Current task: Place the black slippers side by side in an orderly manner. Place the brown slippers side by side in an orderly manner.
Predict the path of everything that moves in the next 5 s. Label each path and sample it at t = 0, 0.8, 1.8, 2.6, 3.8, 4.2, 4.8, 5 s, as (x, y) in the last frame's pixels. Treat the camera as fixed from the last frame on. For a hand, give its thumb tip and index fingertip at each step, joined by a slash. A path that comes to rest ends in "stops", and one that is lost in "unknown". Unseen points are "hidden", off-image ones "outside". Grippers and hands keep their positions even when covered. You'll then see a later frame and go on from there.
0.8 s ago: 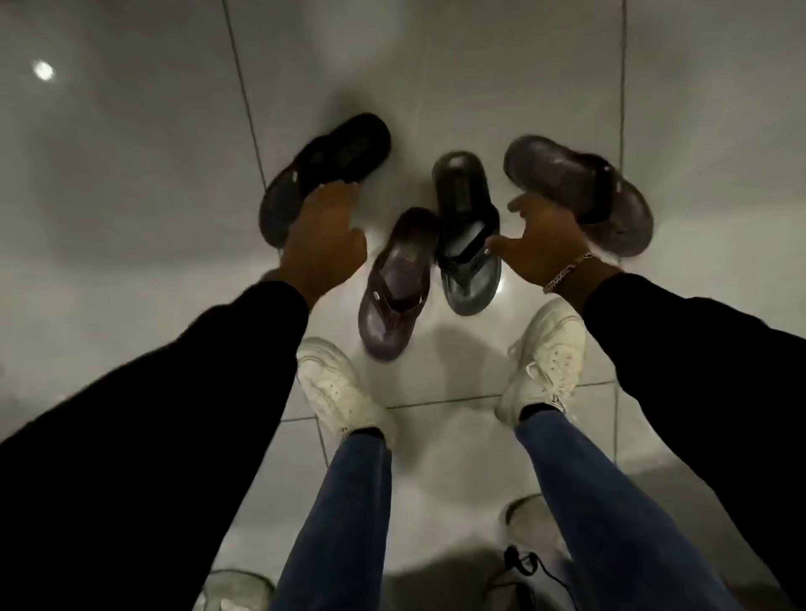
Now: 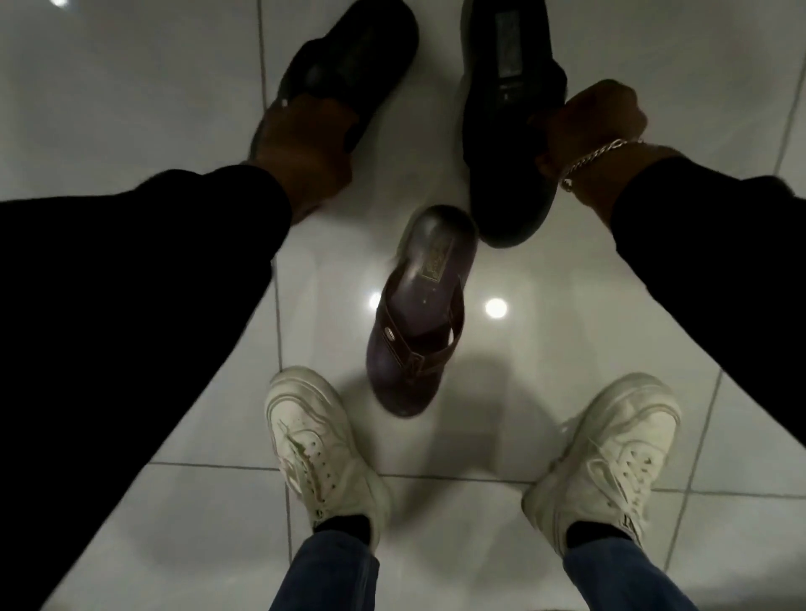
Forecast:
black slipper: (338, 82) (266, 73) (240, 117) (85, 151) (204, 224) hidden hidden hidden
black slipper: (510, 111) (383, 73) (346, 157) (214, 168) (263, 194) (263, 194) hidden hidden
brown slipper: (422, 311) (422, 311) (422, 311) (422, 311) (518, 257) (557, 266) (615, 169) (603, 151)
brown slipper: (694, 235) (694, 235) (694, 235) (694, 235) (694, 235) (688, 232) (732, 196) (719, 178)
left hand: (343, 147)/(344, 111) (338, 132)/(355, 74) (299, 190)/(298, 185) (163, 203)/(171, 198) (465, 250)/(464, 197) (538, 252)/(522, 191) (561, 193)/(554, 119) (562, 190)/(558, 115)
right hand: (537, 109)/(558, 117) (424, 326)/(450, 306) (406, 235)/(396, 171) (348, 262)/(339, 182) (584, 283)/(599, 255) (663, 285)/(690, 271) (741, 170)/(743, 176) (736, 137)/(732, 151)

